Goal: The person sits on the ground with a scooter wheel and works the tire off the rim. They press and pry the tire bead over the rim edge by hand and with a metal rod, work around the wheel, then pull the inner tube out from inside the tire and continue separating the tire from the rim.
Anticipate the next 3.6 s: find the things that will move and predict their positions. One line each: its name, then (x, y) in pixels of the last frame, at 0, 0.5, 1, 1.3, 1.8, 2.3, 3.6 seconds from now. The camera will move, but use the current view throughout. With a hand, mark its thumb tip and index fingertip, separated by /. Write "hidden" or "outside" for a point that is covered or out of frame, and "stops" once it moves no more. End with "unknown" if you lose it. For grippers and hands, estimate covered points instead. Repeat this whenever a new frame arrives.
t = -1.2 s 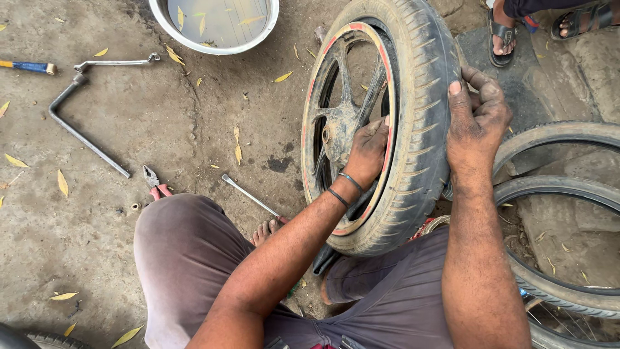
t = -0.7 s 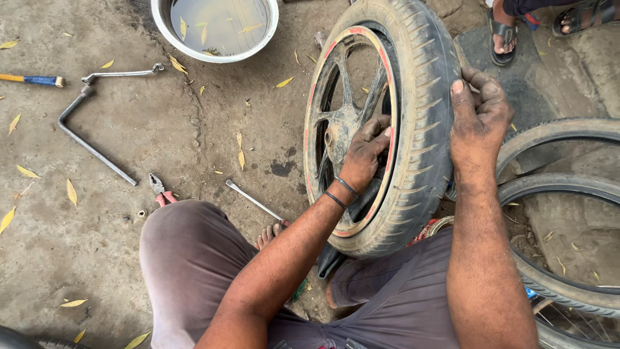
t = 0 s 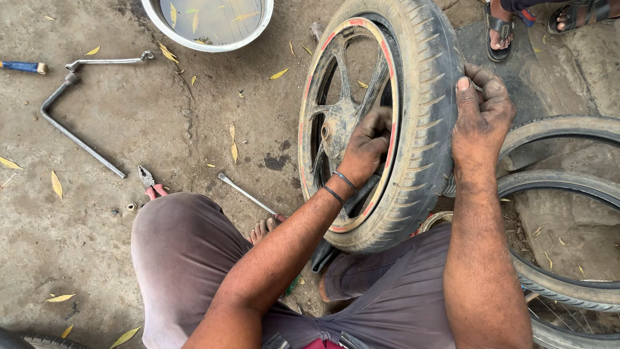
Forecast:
scooter wheel with dusty tire: (380, 120) (380, 119) (385, 119) (386, 120) (384, 126) (376, 134) (370, 128)
left hand: (390, 141)/(400, 129) (386, 121)/(389, 137) (392, 123)/(405, 123) (394, 126)/(402, 121) (380, 130)/(390, 124) (371, 124)/(381, 136) (365, 124)/(378, 129)
right hand: (463, 83)/(465, 69) (463, 84)/(466, 72) (470, 81)/(472, 67) (469, 85)/(469, 73) (467, 107)/(530, 83) (426, 88)/(453, 60) (424, 114)/(528, 35)

